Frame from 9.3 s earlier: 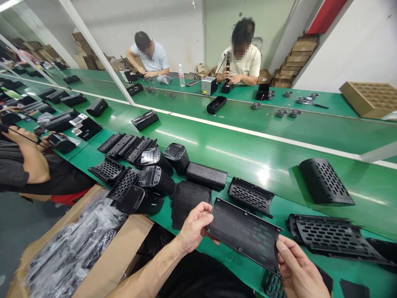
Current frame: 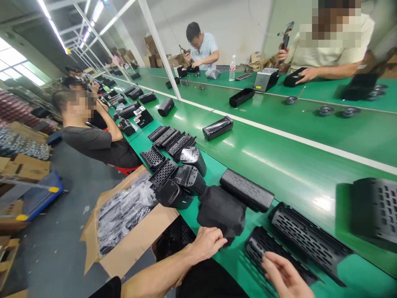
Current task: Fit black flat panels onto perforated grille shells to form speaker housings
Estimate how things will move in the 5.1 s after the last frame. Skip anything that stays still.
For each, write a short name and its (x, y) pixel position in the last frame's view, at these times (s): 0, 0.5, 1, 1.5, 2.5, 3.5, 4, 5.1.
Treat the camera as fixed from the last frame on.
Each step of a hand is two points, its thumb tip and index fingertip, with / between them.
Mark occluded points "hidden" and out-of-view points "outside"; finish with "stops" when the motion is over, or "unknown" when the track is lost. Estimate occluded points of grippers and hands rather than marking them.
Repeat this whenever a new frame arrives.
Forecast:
black perforated grille shell: (273, 252) (273, 252) (289, 270) (308, 279) (287, 296) outside outside outside
black flat mesh panel: (221, 215) (266, 256) (278, 268) (284, 273) (274, 277) (275, 283) (281, 285) (290, 294)
left hand: (224, 240)/(220, 244) (244, 242)/(244, 241) (261, 235)/(261, 228) (265, 251)/(262, 228) (248, 237)/(250, 229) (256, 248)/(260, 240) (256, 245)/(259, 238) (257, 243)/(260, 237)

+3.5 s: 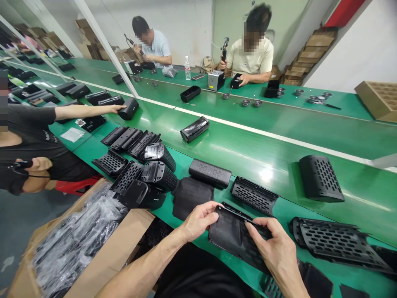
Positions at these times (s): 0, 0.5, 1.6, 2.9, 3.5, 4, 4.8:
black perforated grille shell: (239, 234) (243, 234) (252, 238) (251, 227) (253, 227) (258, 230) (260, 226)
black flat mesh panel: (237, 236) (241, 235) (247, 239) (246, 232) (247, 233) (250, 235) (251, 232)
left hand: (221, 215)/(224, 209) (220, 213)/(223, 208) (221, 211)/(224, 207) (227, 205)/(229, 208) (229, 205)/(231, 208) (229, 203)/(230, 205) (228, 211)/(230, 200)
right hand: (251, 224)/(255, 224) (263, 228)/(264, 222) (273, 237)/(273, 227) (258, 221)/(256, 220) (266, 227)/(262, 221) (280, 237)/(277, 235) (280, 239)/(277, 232)

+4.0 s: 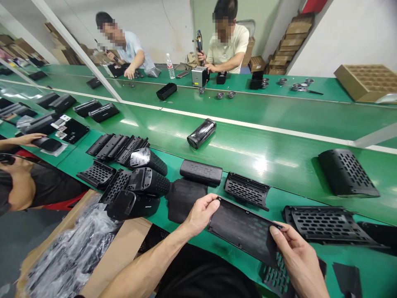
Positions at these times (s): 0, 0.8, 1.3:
left hand: (220, 202)/(222, 203) (219, 210)/(221, 198) (217, 212)/(222, 194)

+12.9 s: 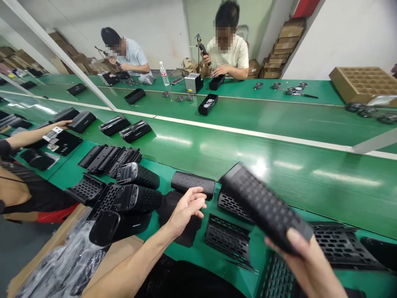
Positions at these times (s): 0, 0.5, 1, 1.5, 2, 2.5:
black speaker housing: (265, 207) (272, 194) (280, 176) stops
black perforated grille shell: (265, 207) (272, 195) (281, 177) stops
black flat mesh panel: (177, 217) (183, 218) (180, 220) (215, 240) (229, 239) (227, 243)
left hand: (202, 200)/(203, 193) (179, 237)/(178, 242) (184, 240)/(185, 246) (199, 233)/(200, 236) (210, 233)/(207, 231) (207, 232)/(203, 229)

